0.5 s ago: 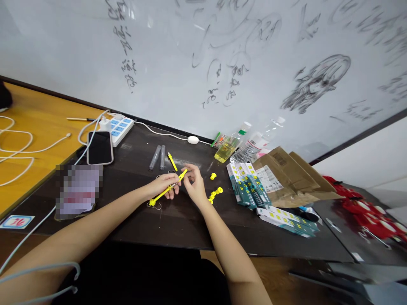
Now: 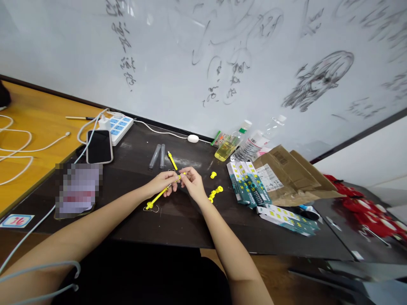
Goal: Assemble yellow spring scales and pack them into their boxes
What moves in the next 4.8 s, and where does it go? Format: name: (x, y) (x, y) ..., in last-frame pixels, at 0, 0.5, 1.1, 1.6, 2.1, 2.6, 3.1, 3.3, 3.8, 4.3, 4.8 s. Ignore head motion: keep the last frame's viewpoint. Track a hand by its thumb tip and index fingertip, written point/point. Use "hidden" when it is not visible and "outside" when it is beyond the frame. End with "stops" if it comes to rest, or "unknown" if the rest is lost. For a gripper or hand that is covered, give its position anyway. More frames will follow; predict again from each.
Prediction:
yellow plunger rod with spring and hook: (166, 190) (172, 186) (175, 185) (153, 160) (154, 161) (172, 177) (174, 181) stops
clear plastic tube: (163, 155) (163, 155) (163, 155) (163, 155) (164, 155) (194, 163) (202, 164) (203, 164) (199, 160) (199, 161) (190, 167)
left hand: (182, 176)/(178, 183) (182, 177)/(182, 184) (182, 180)/(185, 177) (153, 149)/(152, 145) (156, 154)/(157, 149) (179, 171)/(183, 172) (181, 178)/(186, 179) (182, 180)/(187, 181) (182, 177)/(182, 182) (178, 170)/(179, 176) (177, 169)/(181, 175)
right hand: (181, 175)/(181, 174) (192, 168)/(191, 168) (192, 168)/(190, 167) (167, 162)/(166, 161) (164, 159)/(169, 154) (192, 167)/(193, 166) (199, 165)/(201, 167) (200, 165)/(202, 167) (193, 167)/(194, 162) (185, 172)/(185, 165) (175, 182)/(176, 177)

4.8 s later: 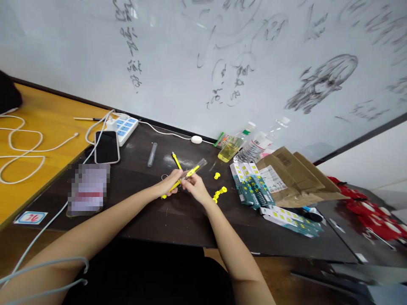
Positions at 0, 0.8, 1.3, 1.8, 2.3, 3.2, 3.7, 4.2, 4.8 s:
yellow plunger rod with spring and hook: (179, 182) (180, 181) (193, 170) (197, 169) (198, 169) (197, 170) (195, 172) (187, 173) (189, 176)
clear plastic tube: (196, 168) (194, 166) (199, 167) (202, 166) (202, 166) (202, 168) (201, 169) (196, 171) (201, 175)
left hand: (183, 169)/(186, 175) (170, 185)/(175, 182) (180, 187)/(180, 185) (182, 184)/(179, 184) (183, 186)/(182, 187) (184, 185)/(184, 177) (183, 177)/(176, 184) (173, 161)/(178, 175) (173, 163)/(168, 182)
right hand: (181, 182)/(181, 177) (180, 181)/(183, 176) (189, 173)/(190, 173) (187, 176)/(187, 173) (191, 173)/(188, 175) (186, 174)/(188, 173) (183, 179)/(184, 174) (179, 181)/(180, 181) (222, 171)/(221, 170)

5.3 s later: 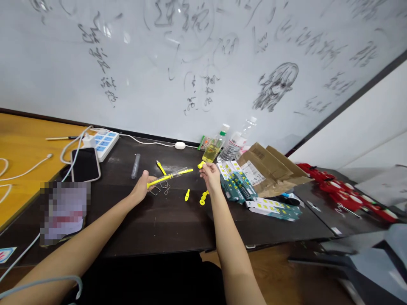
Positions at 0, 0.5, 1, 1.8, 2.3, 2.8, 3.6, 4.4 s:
yellow end cap: (201, 165) (195, 165) (195, 166) (191, 170) stops
left hand: (146, 170)/(150, 188) (148, 171)/(150, 188) (150, 171)/(150, 188) (154, 174)/(151, 190) (153, 170)/(153, 189) (161, 174)/(157, 193) (152, 166)/(152, 188) (156, 170)/(153, 190)
right hand: (203, 165)/(204, 166) (196, 166)/(201, 169) (197, 166)/(202, 169) (195, 166)/(192, 167) (195, 166)/(197, 172) (196, 166)/(197, 172) (196, 168)/(194, 165) (195, 167)/(194, 166)

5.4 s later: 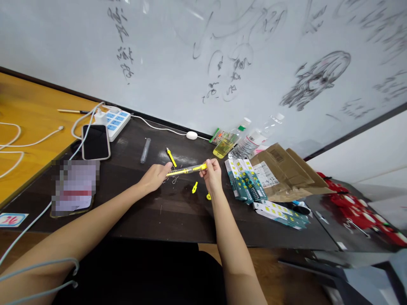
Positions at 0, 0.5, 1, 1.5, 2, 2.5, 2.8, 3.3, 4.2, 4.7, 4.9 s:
yellow plunger rod with spring and hook: (183, 171) (182, 171) (184, 171) (184, 172) (183, 170) (183, 169) (183, 169) (183, 168) (179, 167) (174, 166) (175, 163)
clear plastic tube: (191, 169) (192, 170) (193, 169) (194, 170) (193, 168) (194, 166) (193, 165) (194, 166) (190, 164) (185, 164) (188, 162)
left hand: (171, 163)/(162, 180) (168, 156)/(162, 176) (169, 156)/(163, 175) (170, 158)/(162, 177) (169, 155)/(162, 174) (167, 156)/(162, 175) (168, 156)/(161, 175) (168, 155)/(162, 176) (160, 150)/(169, 174) (150, 144)/(172, 162) (148, 143)/(170, 161)
right hand: (208, 159)/(210, 166) (209, 160)/(209, 166) (210, 159)/(208, 165) (209, 158)/(207, 167) (207, 161)/(207, 164) (208, 164)/(209, 161) (208, 163)/(210, 161) (208, 165)/(212, 160) (207, 162)/(205, 159) (202, 164)/(201, 160) (205, 162)/(203, 158)

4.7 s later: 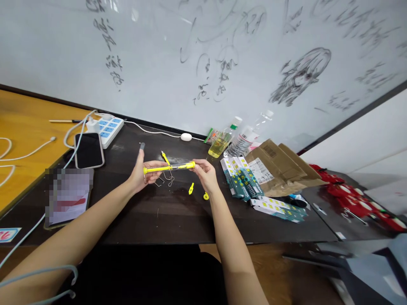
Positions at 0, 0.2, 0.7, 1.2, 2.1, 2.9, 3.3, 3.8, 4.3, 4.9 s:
left hand: (143, 149)/(166, 165) (141, 148)/(164, 164) (141, 148)/(168, 165) (143, 149)/(167, 172) (143, 148)/(169, 171) (141, 147)/(167, 168) (150, 151)/(171, 173) (139, 147)/(162, 164) stops
right hand: (196, 165)/(195, 161) (198, 163)/(197, 159) (197, 164)/(197, 161) (196, 165)/(195, 161) (195, 164)/(194, 161) (193, 168)/(193, 164) (192, 170)/(194, 166) (203, 169)/(202, 166) (210, 172)/(208, 174) (214, 190)/(208, 185)

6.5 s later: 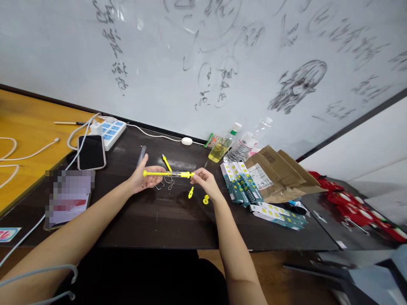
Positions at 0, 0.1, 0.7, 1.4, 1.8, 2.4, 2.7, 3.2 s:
right hand: (193, 176)/(193, 176) (194, 173)/(195, 180) (194, 175)/(195, 167) (195, 173)/(193, 167) stops

